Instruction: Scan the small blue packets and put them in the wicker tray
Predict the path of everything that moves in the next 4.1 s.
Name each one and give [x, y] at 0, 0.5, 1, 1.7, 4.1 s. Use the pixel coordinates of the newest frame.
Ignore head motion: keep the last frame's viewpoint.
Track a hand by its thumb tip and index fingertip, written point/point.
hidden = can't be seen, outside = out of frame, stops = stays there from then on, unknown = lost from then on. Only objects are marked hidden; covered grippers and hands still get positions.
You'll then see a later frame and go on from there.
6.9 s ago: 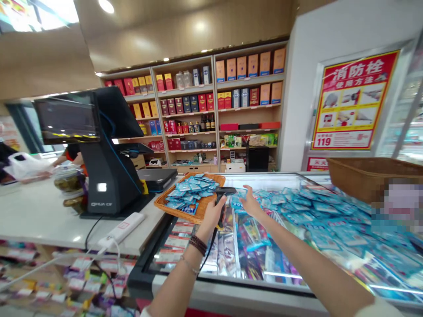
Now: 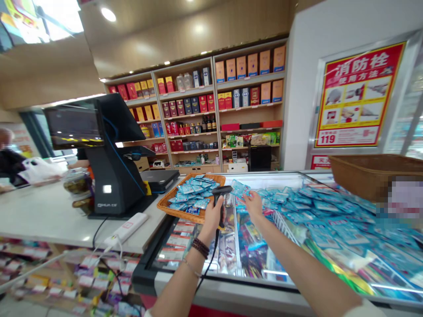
black handheld barcode scanner: [219, 195] [221, 193] [229, 191] [175, 192] [219, 199]
small blue packet: hidden [257, 184] [289, 193] hidden hidden
small blue packet: hidden hidden hidden [206, 195] [238, 191]
left hand: [226, 191]/[222, 206] [226, 189]/[223, 205] [236, 187]/[230, 200] [181, 186]/[178, 201] [225, 195]/[220, 209]

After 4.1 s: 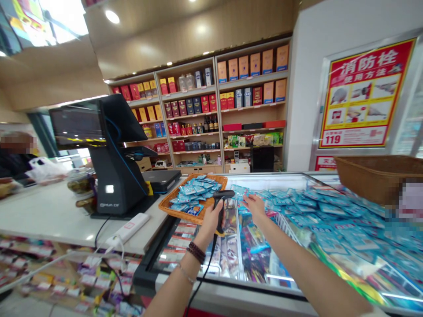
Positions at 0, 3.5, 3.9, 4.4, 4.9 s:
black handheld barcode scanner: [221, 200] [230, 200] [236, 202] [235, 191] [179, 192]
small blue packet: hidden [252, 196] [274, 198] hidden hidden
left hand: [227, 196]/[222, 211] [237, 197]/[231, 213] [241, 197]/[235, 213] [242, 186]/[237, 201] [183, 184]/[182, 200]
right hand: [237, 193]/[247, 197] [254, 195]/[261, 198] [277, 191]/[285, 199] unknown

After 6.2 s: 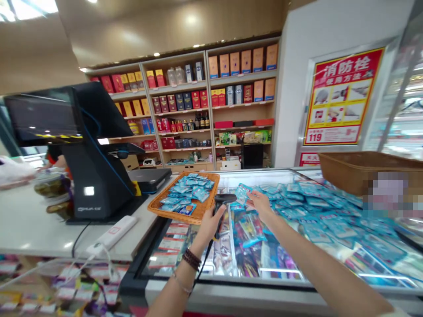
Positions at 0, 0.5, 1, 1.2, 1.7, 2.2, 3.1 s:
black handheld barcode scanner: [222, 203] [238, 205] [238, 199] [246, 198] [207, 188] [174, 194] [224, 198]
small blue packet: [228, 201] [252, 195] hidden hidden hidden hidden hidden
small blue packet: hidden hidden hidden hidden hidden [199, 195] [241, 189]
left hand: [228, 203]/[221, 217] [247, 205]/[237, 218] [246, 195]/[236, 209] [254, 193]/[245, 209] [212, 183]/[209, 198] [181, 187]/[176, 201] [231, 197]/[224, 209]

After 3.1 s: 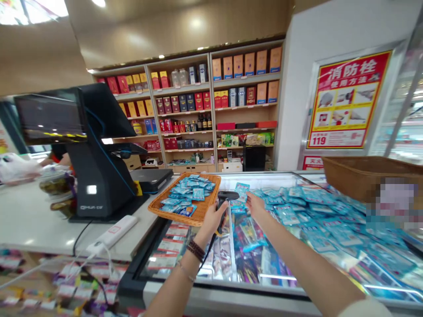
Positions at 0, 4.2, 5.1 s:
black handheld barcode scanner: [225, 200] [235, 196] [165, 194]
left hand: [232, 199]/[224, 212] [242, 190]/[235, 205] [170, 186]/[167, 202]
right hand: [241, 192]/[246, 193] [291, 190]/[291, 189] unknown

